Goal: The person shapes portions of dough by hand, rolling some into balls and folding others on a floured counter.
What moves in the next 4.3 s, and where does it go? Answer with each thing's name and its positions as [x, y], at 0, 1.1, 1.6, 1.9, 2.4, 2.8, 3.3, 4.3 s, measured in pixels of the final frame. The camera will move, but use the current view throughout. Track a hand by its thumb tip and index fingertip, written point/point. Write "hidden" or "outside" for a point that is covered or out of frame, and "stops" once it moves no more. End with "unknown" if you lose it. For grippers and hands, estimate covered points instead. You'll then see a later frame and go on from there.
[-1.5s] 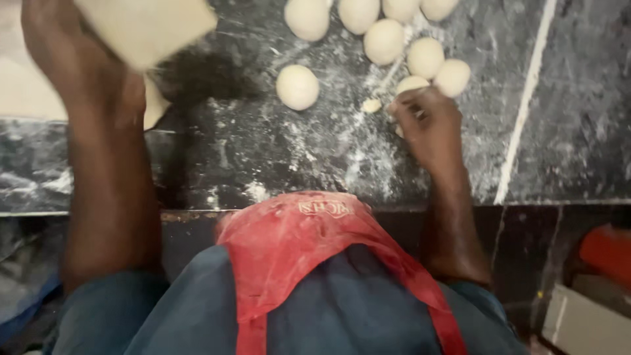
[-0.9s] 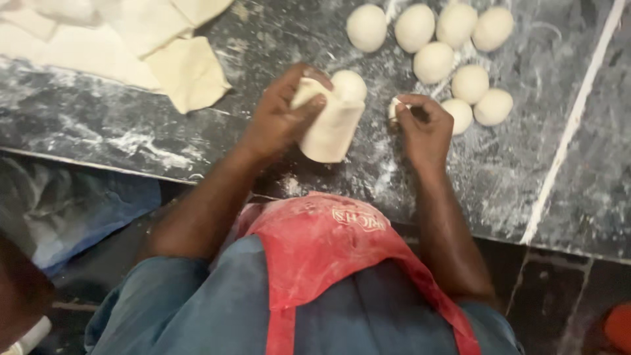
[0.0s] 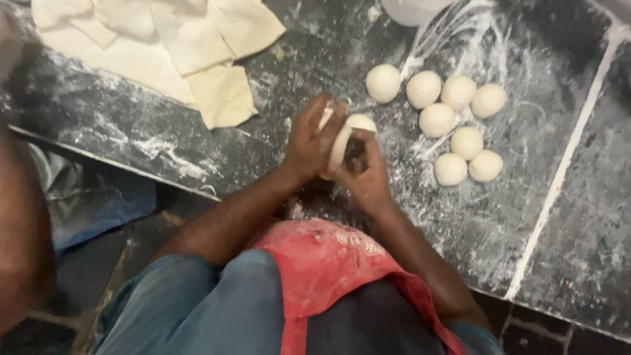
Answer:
dough portion shaped into a ball: [337, 138] [365, 133] [317, 119] [337, 146] [250, 151] [336, 108] [354, 134] [368, 138]
small dough scrap: hidden hidden hidden hidden [371, 145] [356, 125] [340, 101] [340, 101]
left hand: [341, 111]/[342, 114] [376, 121]/[378, 103] [284, 84]/[314, 97] [331, 132]/[334, 127] [258, 106]/[268, 131] [328, 101]/[342, 79] [340, 125]/[368, 104] [270, 75]/[367, 27]
right hand: [329, 165]/[345, 129] [357, 151]/[360, 118] [333, 144]/[356, 118] [354, 151]/[349, 134] [373, 160]/[370, 144] [359, 90]/[330, 88] [328, 154]/[352, 106] [331, 147]/[358, 125]

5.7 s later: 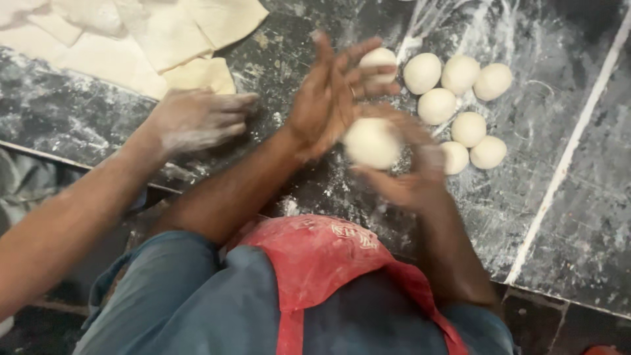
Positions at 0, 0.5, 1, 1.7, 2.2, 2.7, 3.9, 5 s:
dough portion shaped into a ball: [373, 143] [363, 89] stops
dough portion shaped into a ball: hidden hidden [326, 43] [256, 111] [239, 108] [245, 115] [274, 95] [297, 114]
triangular dough piece: hidden hidden hidden hidden hidden outside [228, 131] [228, 131]
left hand: [314, 43]/[370, 38] outside outside/[320, 1] [222, 76]/[235, 79] [232, 82]/[229, 89] [238, 92]/[235, 94] [272, 82]/[266, 73] [305, 81]/[294, 96]
right hand: [359, 168]/[392, 126] [453, 138]/[456, 138] [355, 118]/[361, 101] [258, 115]/[254, 120] outside outside [294, 168]/[293, 155] [335, 144]/[325, 120]

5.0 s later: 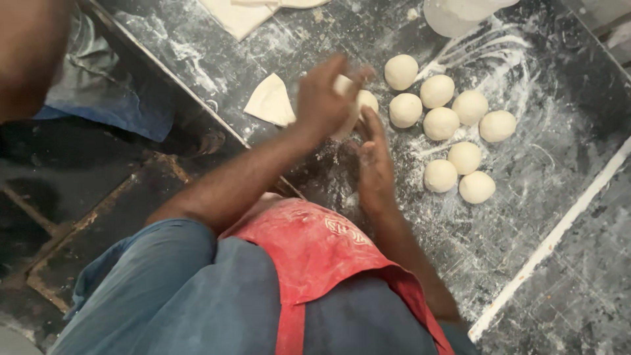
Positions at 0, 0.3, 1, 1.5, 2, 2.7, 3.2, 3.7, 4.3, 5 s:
dough portion shaped into a ball: [345, 99] [380, 118] [371, 147] [347, 103] [318, 164] [364, 104] [391, 142] [438, 135] [399, 135] [322, 177]
left hand: [367, 71]/[349, 80] [402, 116]/[404, 103] [358, 85]/[394, 98] [339, 81]/[362, 80] [347, 165]/[355, 154] [356, 71]/[363, 65] [408, 108]/[431, 78] [393, 76]/[464, 85] [414, 86]/[445, 101] [336, 195]/[338, 193]
right hand: [371, 141]/[368, 114] [404, 127]/[387, 102] [411, 123]/[382, 126] [387, 113]/[411, 93] [344, 163]/[346, 156] [382, 133]/[376, 107] [413, 129]/[400, 118] [441, 116]/[484, 103] [369, 140]/[418, 122] [351, 196]/[349, 173]

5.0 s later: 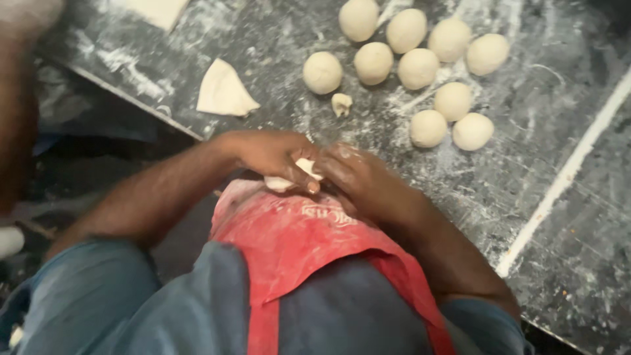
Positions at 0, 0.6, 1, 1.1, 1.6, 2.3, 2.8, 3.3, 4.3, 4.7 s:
dough portion shaped into a ball: [294, 176] [256, 109] [329, 129] [317, 141] [336, 124] [325, 137] [365, 117] [389, 118] stops
dough portion shaped into a ball: hidden hidden hidden hidden hidden hidden hidden hidden [318, 114] [287, 126]
left hand: [315, 188]/[321, 186] [254, 79]/[263, 75] [311, 92]/[360, 64] [299, 81]/[368, 55] [288, 41]/[387, 4] [329, 47]/[377, 36] unknown
right hand: [329, 186]/[318, 164] [331, 127]/[336, 115] [322, 134]/[329, 116] [318, 154]/[328, 119] [329, 152]/[366, 116] [318, 147]/[342, 124] [370, 121]/[376, 112] [356, 127]/[358, 116] [311, 134]/[317, 102] [293, 139]/[289, 108]

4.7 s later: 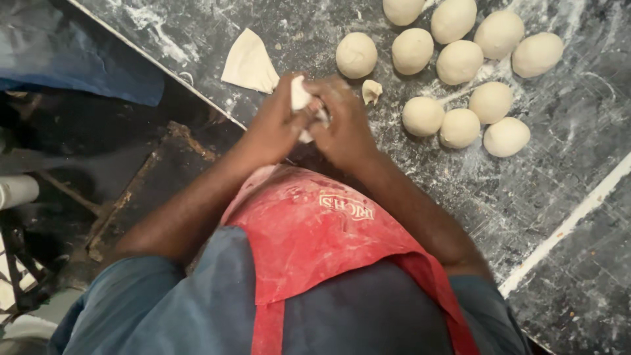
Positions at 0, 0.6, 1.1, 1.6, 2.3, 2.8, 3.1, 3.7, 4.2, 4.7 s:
dough portion shaped into a ball: [303, 101] [279, 89] [347, 72] [361, 68] [349, 117] [409, 92] [384, 98] [359, 114] [360, 115] [372, 98]
left hand: [313, 100]/[309, 75] [264, 37]/[280, 61] [348, 64]/[350, 57] [385, 60]/[380, 58] [323, 18]/outside [320, 5]/outside outside outside [325, 1]/outside outside
right hand: [307, 116]/[308, 81] [372, 82]/[371, 75] [345, 92]/[366, 64] [395, 64]/[364, 43] [343, 140]/[373, 100] [386, 87]/[428, 54] [370, 88]/[412, 57] [344, 113]/[385, 85] [325, 122]/[372, 80] [336, 108]/[378, 75]

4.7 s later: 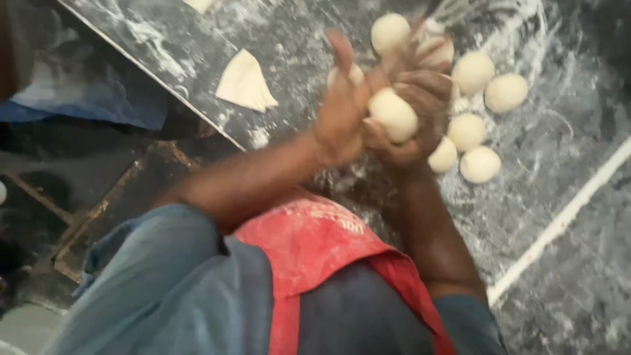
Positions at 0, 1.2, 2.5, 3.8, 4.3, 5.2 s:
dough portion shaped into a ball: [393, 114] [417, 135] stops
triangular dough piece: [245, 82] [245, 82] [245, 82] hidden [394, 103] [277, 111]
flat rectangular dough piece: hidden hidden [305, 62] [328, 78] [327, 89] [372, 91]
left hand: [326, 32]/[421, 25] outside [283, 29]/[288, 21] [317, 57]/[320, 51] [328, 69]/[333, 74] [383, 95]/[371, 83]
right hand: [351, 124]/[392, 98] [397, 104]/[404, 101] [364, 159]/[368, 150] [303, 121]/[303, 94] [419, 98]/[413, 97] [390, 88]/[360, 72]

